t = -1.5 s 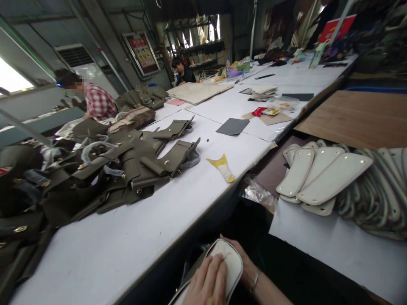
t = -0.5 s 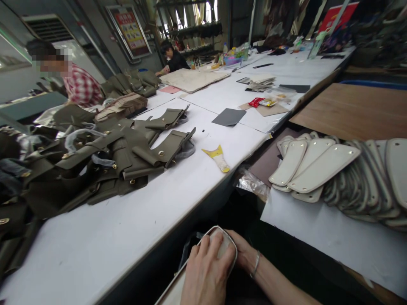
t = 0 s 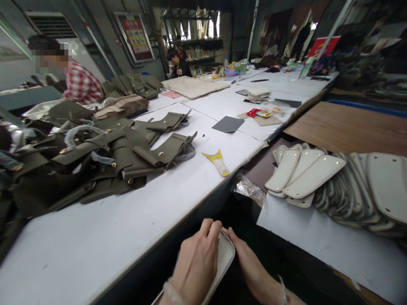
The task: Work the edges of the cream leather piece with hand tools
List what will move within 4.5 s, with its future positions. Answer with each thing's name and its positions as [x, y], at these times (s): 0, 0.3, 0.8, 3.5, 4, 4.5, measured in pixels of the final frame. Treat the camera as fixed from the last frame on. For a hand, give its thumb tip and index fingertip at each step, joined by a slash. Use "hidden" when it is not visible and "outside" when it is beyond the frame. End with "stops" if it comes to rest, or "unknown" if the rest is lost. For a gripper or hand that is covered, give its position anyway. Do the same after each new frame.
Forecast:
olive bag with cream leather base panel: [202, 278] [201, 277] [198, 267] [202, 271] [202, 267] [188, 292]
left hand: [211, 242]/[222, 231] [212, 228]/[219, 233] [211, 229]/[223, 232] [197, 246]/[205, 236] [198, 261]/[205, 237] [206, 262]/[208, 241]
right hand: [230, 230]/[219, 228] [224, 241]/[219, 227] [219, 240]/[213, 233] unknown

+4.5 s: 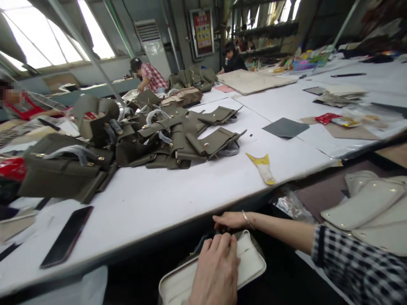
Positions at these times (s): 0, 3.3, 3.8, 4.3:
olive bag with cream leather base panel: [211, 275] [206, 282] [206, 278] [210, 282]
left hand: [235, 261]/[239, 241] [188, 258]/[189, 261] [180, 250]/[181, 267] [183, 272]/[191, 260]
right hand: [210, 218]/[215, 231] [174, 279]/[164, 274] [209, 255]/[199, 250] [219, 233]/[215, 226]

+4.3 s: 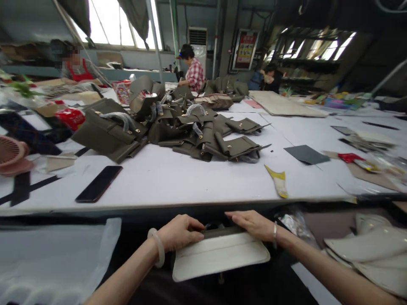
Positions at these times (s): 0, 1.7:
olive bag with cream leather base panel: [221, 254] [225, 246]
left hand: [200, 238]/[206, 233] [248, 253]/[243, 262]
right hand: [237, 218]/[230, 214] [264, 261]/[256, 264]

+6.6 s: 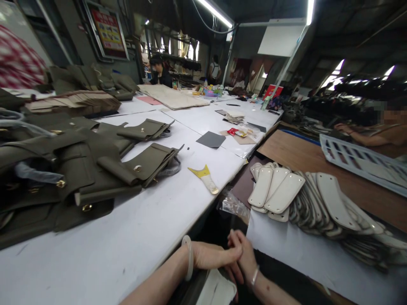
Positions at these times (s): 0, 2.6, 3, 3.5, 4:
olive bag with cream leather base panel: [211, 291] [211, 301] [212, 302] [215, 300] [213, 296]
yellow forked scraper tool: hidden [242, 285] [274, 303] [254, 297] [244, 296]
left hand: [240, 242]/[244, 292] outside/[242, 280] [234, 303]/[243, 274] [232, 295]/[239, 263] [232, 293]/[239, 261]
right hand: [231, 215]/[228, 225] [224, 276]/[224, 274] [269, 292]/[271, 304] [253, 295]/[257, 299] [244, 300]/outside

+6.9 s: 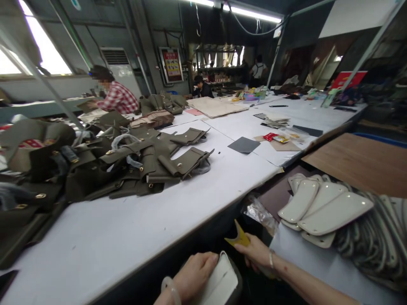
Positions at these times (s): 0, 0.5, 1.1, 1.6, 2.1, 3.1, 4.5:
olive bag with cream leather base panel: [218, 286] [218, 279] [219, 275] [219, 277] [219, 283] [206, 287] hidden
yellow forked scraper tool: [242, 239] [238, 240] [231, 240] [232, 241] [236, 247] [245, 247] [169, 287]
left hand: [219, 254]/[220, 274] [218, 252]/[220, 270] [218, 252]/[221, 251] [218, 251]/[222, 259] [219, 254]/[221, 264] [217, 255]/[216, 263] unknown
right hand: [232, 245]/[236, 250] [224, 228]/[234, 234] [212, 240]/[223, 235] [213, 242]/[224, 237] [214, 242]/[226, 243] [236, 230]/[240, 255] outside/[167, 290]

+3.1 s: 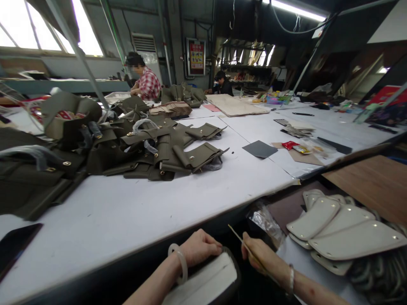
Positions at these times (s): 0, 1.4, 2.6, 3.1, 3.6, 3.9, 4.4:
olive bag with cream leather base panel: [207, 282] hidden outside outside outside outside outside
yellow forked scraper tool: [251, 252] [171, 272] outside outside outside [124, 302] [136, 304]
right hand: [244, 233]/[243, 258] [150, 290]/[169, 275] outside outside outside outside outside

